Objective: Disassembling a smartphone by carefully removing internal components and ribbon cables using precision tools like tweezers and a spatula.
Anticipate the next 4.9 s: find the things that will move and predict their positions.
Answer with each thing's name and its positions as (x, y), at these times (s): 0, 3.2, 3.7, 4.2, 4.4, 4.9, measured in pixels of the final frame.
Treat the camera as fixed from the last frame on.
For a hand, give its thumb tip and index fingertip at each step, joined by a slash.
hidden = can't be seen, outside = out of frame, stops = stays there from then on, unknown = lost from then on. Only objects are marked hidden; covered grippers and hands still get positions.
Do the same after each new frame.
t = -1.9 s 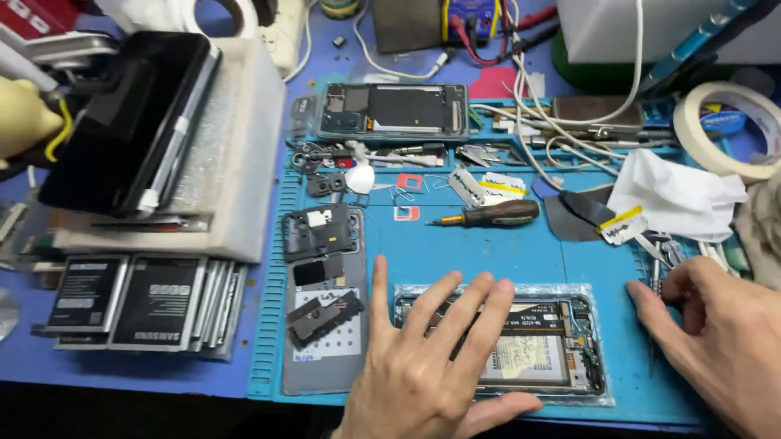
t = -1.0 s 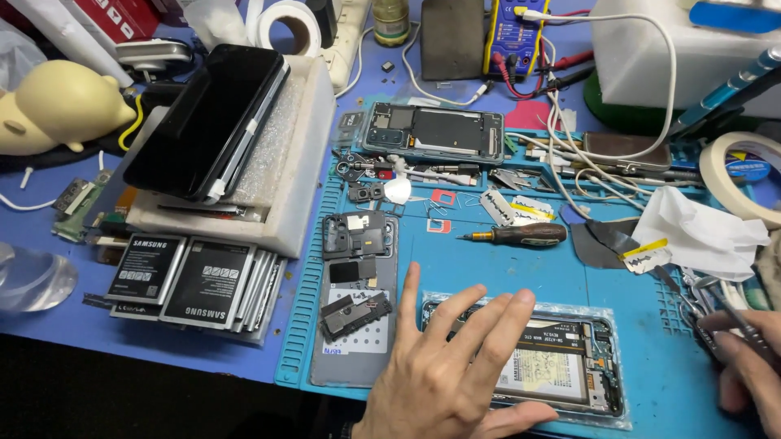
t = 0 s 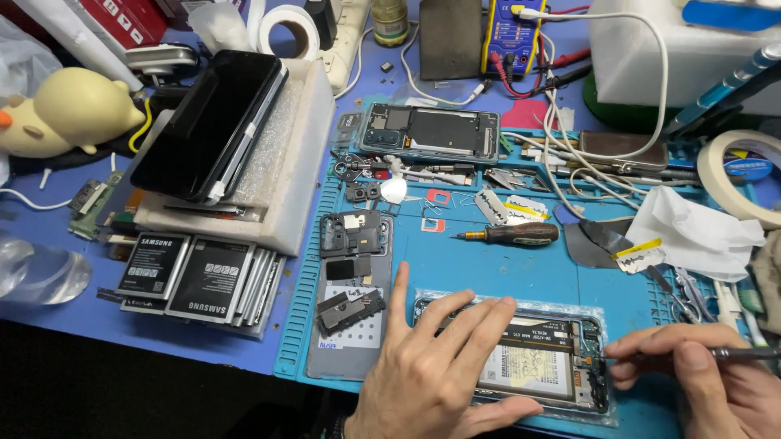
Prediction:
dark precision screwdriver with silver cap: (720, 354) hidden hidden hidden (703, 363) (730, 409)

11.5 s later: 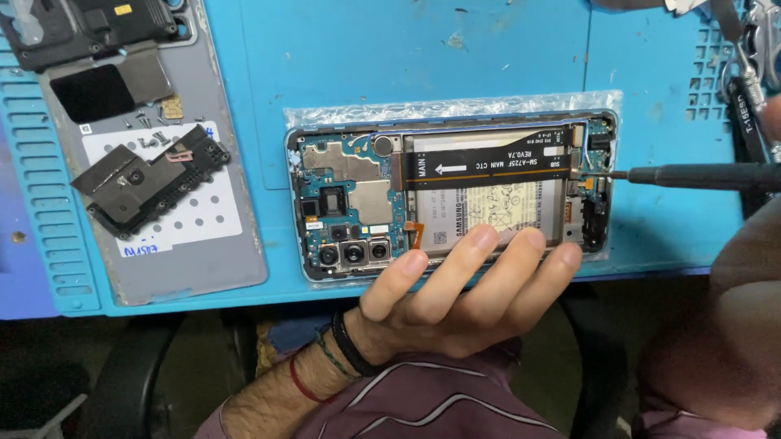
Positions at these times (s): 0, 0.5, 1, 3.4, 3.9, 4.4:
dark precision screwdriver with silver cap: hidden hidden hidden hidden (772, 65) (710, 127)
opened smartphone with exposed battery and ribbon cable: (451, 195) (451, 198) (454, 199) (469, 182) (456, 181) (468, 185)
left hand: (570, 267)/(569, 245) (572, 272)/(568, 248) (572, 278)/(569, 250) (533, 287)/(558, 254) (568, 250)/(579, 230) (574, 266)/(600, 243)

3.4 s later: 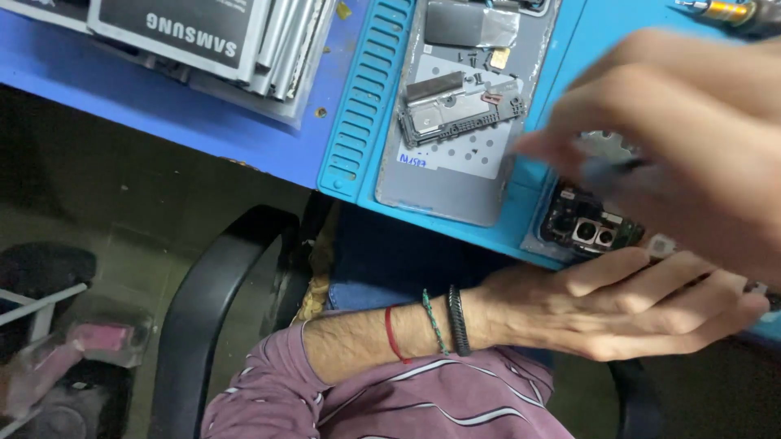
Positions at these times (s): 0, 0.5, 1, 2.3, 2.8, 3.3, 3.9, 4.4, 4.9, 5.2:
opened smartphone with exposed battery and ribbon cable: (665, 219) (643, 215) (643, 222) (647, 227) (648, 229) (626, 227) (631, 225) (631, 220) stops
left hand: (693, 324)/(752, 301) (726, 306)/(768, 289) (712, 323)/(764, 309) (710, 323)/(766, 295) (719, 326)/(771, 297) (705, 332)/(748, 302) (707, 313)/(749, 313) (711, 319)/(756, 303) (712, 317)/(752, 294) (710, 327)/(751, 298)

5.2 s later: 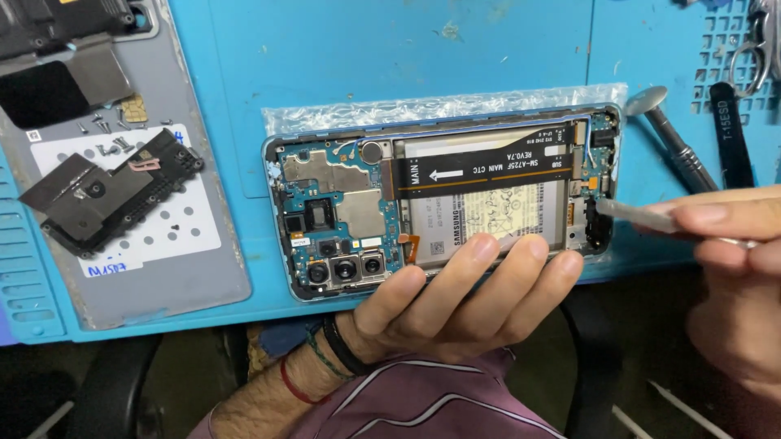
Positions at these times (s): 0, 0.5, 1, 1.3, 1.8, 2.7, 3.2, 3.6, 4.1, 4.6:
flat metal spatula: (708, 232) (725, 223) (659, 246) (634, 257) (615, 259) (607, 255) (650, 249) (636, 258) (655, 223) (649, 218)
left hand: (565, 286)/(572, 258) (565, 289)/(574, 261) (559, 287)/(571, 256) (556, 286)/(569, 255) (556, 291)/(568, 256) (559, 295)/(568, 260) (563, 290)/(567, 259) (560, 291)/(577, 263) (568, 292)/(573, 263) (545, 279)/(565, 248)
right hand: (723, 218)/(685, 220) (714, 252)/(709, 203) (690, 289)/(633, 223) (661, 306)/(627, 224) (639, 304)/(619, 247) (620, 299)/(608, 291) (678, 315)/(651, 232) (641, 314)/(630, 261) (638, 273)/(667, 223) (680, 269)/(642, 204)

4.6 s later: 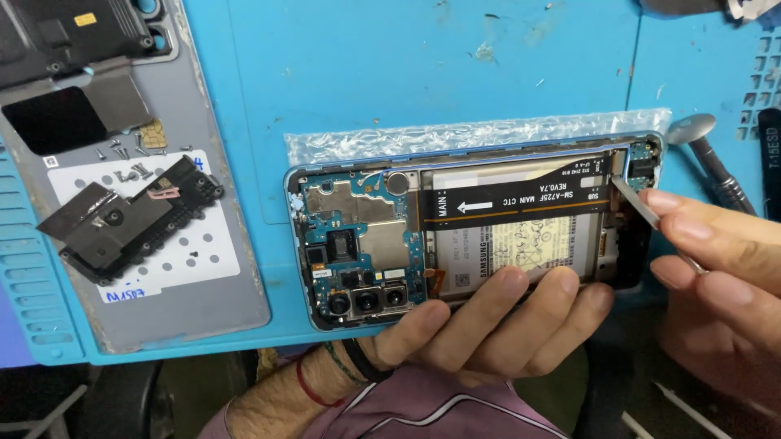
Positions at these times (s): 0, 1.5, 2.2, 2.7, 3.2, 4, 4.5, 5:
flat metal spatula: (681, 248) (682, 252) outside hidden hidden (672, 246) (659, 252) (650, 248)
opened smartphone with exposed battery and ribbon cable: (473, 228) (472, 234) (464, 231) (464, 231) (464, 231) (487, 248) (482, 244) (481, 250)
left hand: (568, 312)/(596, 289) (571, 312)/(597, 299) (594, 368)/(608, 356) outside/(709, 428) (662, 317)/(630, 293) (620, 257)/(605, 235) (592, 234)/(594, 219) (551, 242)/(564, 241)
right hand: (710, 299)/(671, 227) (680, 303)/(704, 273) outside/(764, 242) unknown

